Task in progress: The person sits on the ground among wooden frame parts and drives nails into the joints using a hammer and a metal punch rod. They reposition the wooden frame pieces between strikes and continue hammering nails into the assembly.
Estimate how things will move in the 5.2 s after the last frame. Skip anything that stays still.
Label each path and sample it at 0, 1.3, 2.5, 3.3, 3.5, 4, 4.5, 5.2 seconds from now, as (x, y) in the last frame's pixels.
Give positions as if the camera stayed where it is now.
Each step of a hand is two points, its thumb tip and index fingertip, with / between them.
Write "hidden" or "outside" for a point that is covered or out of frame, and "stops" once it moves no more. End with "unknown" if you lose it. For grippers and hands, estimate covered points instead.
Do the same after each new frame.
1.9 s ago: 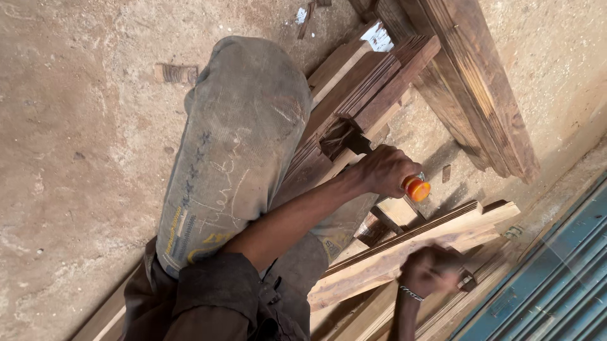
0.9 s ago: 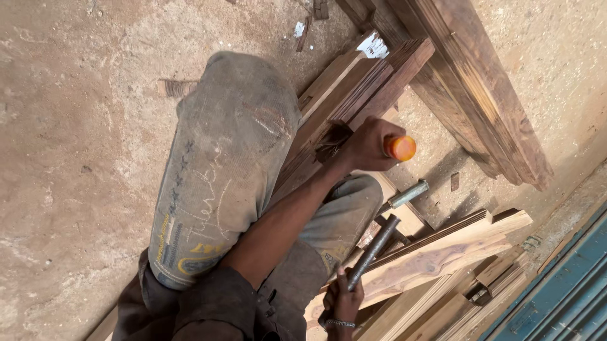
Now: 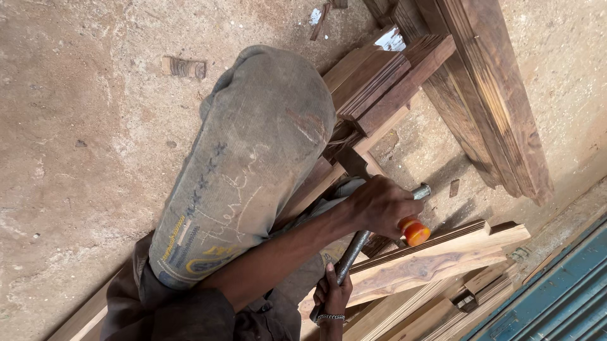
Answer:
orange-handled chisel: (406, 225) (391, 217) (395, 202) (405, 196) (408, 201) (414, 230) (435, 208) (417, 188)
dark steel striking rod: (345, 262) (401, 249) hidden (426, 236) (395, 248) (370, 247) (365, 252) (432, 237)
left hand: (425, 233)/(408, 218) (402, 231)/(389, 213) (398, 206)/(393, 201) (405, 201)/(406, 191) (407, 213)/(408, 201) (444, 227)/(431, 218) (452, 215)/(439, 203) (425, 194)/(435, 186)
right hand: (329, 264)/(331, 277) (386, 285)/(374, 280) (499, 312)/(518, 314) (381, 265)/(392, 255) (360, 261)/(367, 262) (348, 254)/(353, 257) (349, 264)/(353, 264) (406, 263)/(418, 258)

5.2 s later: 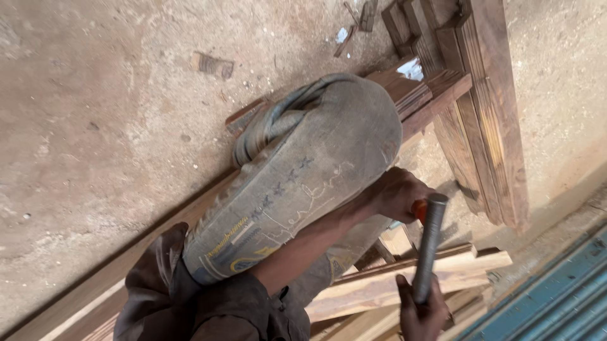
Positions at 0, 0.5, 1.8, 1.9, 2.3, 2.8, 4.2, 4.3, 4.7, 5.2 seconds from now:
orange-handled chisel: (418, 207) (416, 208) (448, 185) (496, 156) (426, 239) (401, 243) (426, 286) (434, 276) (442, 235) (437, 218)
dark steel striking rod: (427, 255) (446, 248) (379, 256) (376, 258) (364, 267) (396, 324) (337, 287) (340, 281) (349, 269) (383, 260)
left hand: (426, 214)/(436, 207) (430, 212)/(419, 204) (467, 190)/(458, 178) (492, 174)/(491, 160) (437, 243)/(423, 232) (414, 249)/(398, 235) (447, 285)/(427, 267) (448, 286)/(428, 267) (448, 240)/(439, 228) (457, 226)/(446, 216)
right hand: (400, 278)/(412, 274) (418, 267)/(426, 269) (350, 266)/(349, 273) (349, 263)/(345, 273) (351, 263)/(347, 275) (437, 293)/(436, 298) (321, 276)/(318, 286) (325, 275)/(322, 284) (329, 273)/(328, 289) (376, 285)/(355, 290)

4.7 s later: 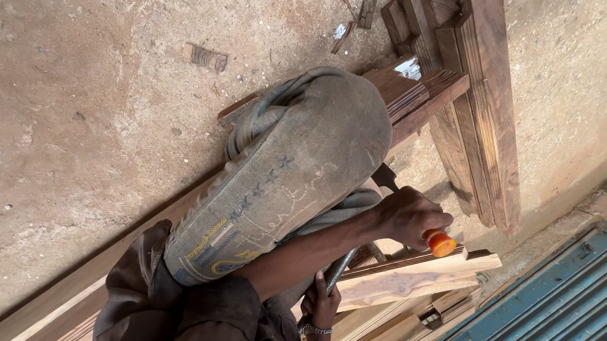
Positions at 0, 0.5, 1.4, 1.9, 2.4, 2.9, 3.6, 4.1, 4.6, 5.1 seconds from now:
orange-handled chisel: (433, 237) (429, 219) (427, 214) (412, 207) (408, 198) (345, 235) (268, 277) (255, 266) stops
dark steel striking rod: (340, 268) (375, 260) (468, 253) (422, 235) (423, 227) (327, 257) (311, 234) (291, 244) (281, 255) (306, 247)
grey-green metal-handled chisel: (391, 222) (391, 222) (391, 222) (391, 222) (391, 222) (391, 222) (391, 222) (391, 222) (373, 214) (443, 125)
left hand: (439, 242)/(431, 230) (449, 229)/(438, 218) (440, 216)/(434, 209) (424, 214)/(411, 204) (418, 197)/(406, 193) (363, 204)/(353, 203) (244, 278)/(242, 249) (353, 205)/(347, 201) (379, 220)/(380, 197) (474, 105)/(463, 110)
right hand: (320, 272)/(318, 288) (367, 285)/(346, 289) (434, 278)/(410, 273) (399, 255)/(406, 257) (388, 247)/(400, 243) (292, 259)/(290, 267) (287, 236)/(286, 244) (273, 244)/(262, 252) (260, 258)/(250, 264) (290, 245)/(282, 254)

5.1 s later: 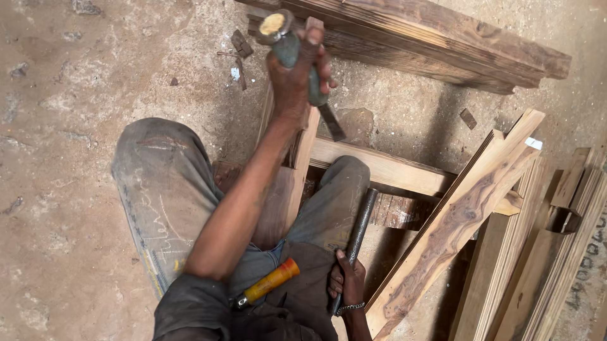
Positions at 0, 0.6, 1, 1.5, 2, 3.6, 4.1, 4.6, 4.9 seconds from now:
dark steel striking rod: (355, 242) (362, 240) (363, 239) (413, 189) (409, 113) (580, 147) (386, 212) (374, 237) (374, 242)
grey-green metal-handled chisel: (305, 76) (304, 94) (302, 99) (324, 119) (330, 115) (346, 110) (318, 157) (325, 55) (324, 68)
left hand: (320, 40)/(325, 48) (345, 95)/(327, 78) (330, 96)/(319, 83) (349, 123)/(341, 115) (356, 118)/(349, 111) (367, 117)/(365, 102) (351, 143)/(338, 141) (342, 55)/(324, 52) (356, 80)/(332, 57)
right hand: (340, 250)/(340, 263) (350, 250)/(349, 264) (354, 249)/(354, 267) (399, 221)/(384, 225) (397, 164)/(400, 167) outside (375, 235)/(382, 239) (360, 253)/(363, 265) (361, 259)/(365, 271)

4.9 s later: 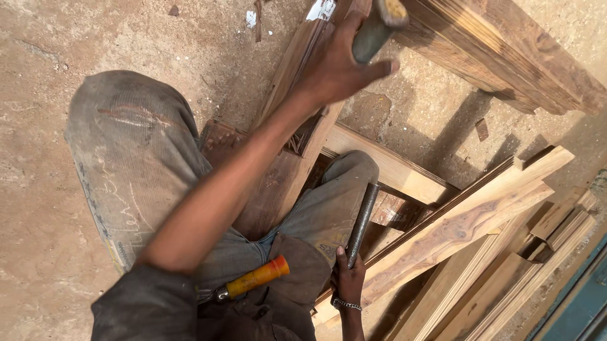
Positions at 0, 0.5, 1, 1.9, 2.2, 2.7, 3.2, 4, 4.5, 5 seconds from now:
dark steel striking rod: (358, 235) (356, 248) (355, 251) (272, 161) (274, 183) (343, 147) (474, 100) (366, 152) (369, 151) (334, 216)
grey-green metal-handled chisel: (365, 45) (286, 139) (276, 176) (266, 179) (278, 158) (302, 138) (315, 139) (324, 136) (325, 136) (301, 147)
left hand: (395, 67)/(374, 30) (337, 133)/(317, 123) (323, 171)/(293, 176) (306, 171)/(293, 168) (306, 163)/(296, 155) (319, 147)/(315, 140) (332, 148)/(321, 143) (345, 142)/(338, 126) (345, 152)/(343, 138) (320, 142)/(308, 139)
right hand: (341, 248)/(342, 260) (336, 263)/(338, 277) (335, 268)/(335, 277) (333, 216)/(313, 181) (329, 221)/(307, 179) (400, 174)/(392, 155) (444, 166)/(454, 168) (416, 190)/(409, 181) (413, 192)/(416, 184) (328, 237)/(330, 243)

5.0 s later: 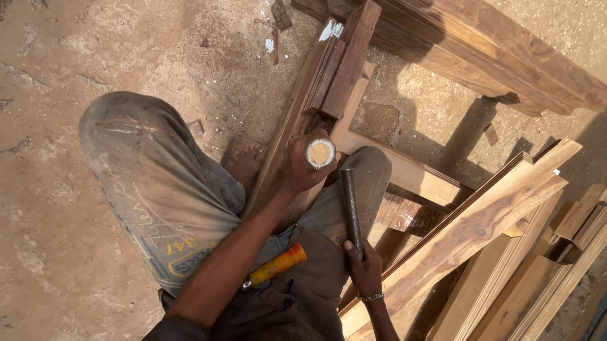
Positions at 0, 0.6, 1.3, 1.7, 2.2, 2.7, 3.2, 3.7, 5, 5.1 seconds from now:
dark steel striking rod: (353, 222) (361, 220) (361, 219) (367, 226) (374, 226) (374, 229) (417, 184) (370, 115) (391, 131) (482, 123)
grey-green metal-handled chisel: (319, 153) (310, 187) (312, 196) (356, 153) (333, 135) (344, 166) (339, 162) (331, 143) (350, 144) (353, 146)
left hand: (336, 148)/(325, 146) (323, 185)/(312, 185) (327, 198)/(321, 191) (377, 172)/(368, 158) (363, 140)/(352, 124) (365, 178)/(354, 166) (350, 178)/(347, 160) (343, 162)/(343, 148) (363, 167)/(365, 147) (364, 168)/(368, 137)
right hand: (348, 242)/(350, 249) (352, 239)/(352, 258) (355, 236)/(353, 259) (362, 240)/(359, 261) (370, 241)/(365, 263) (371, 243)/(366, 265) (417, 222)/(403, 220) (396, 174)/(403, 156) (423, 182)/(419, 193) (471, 192)/(453, 200)

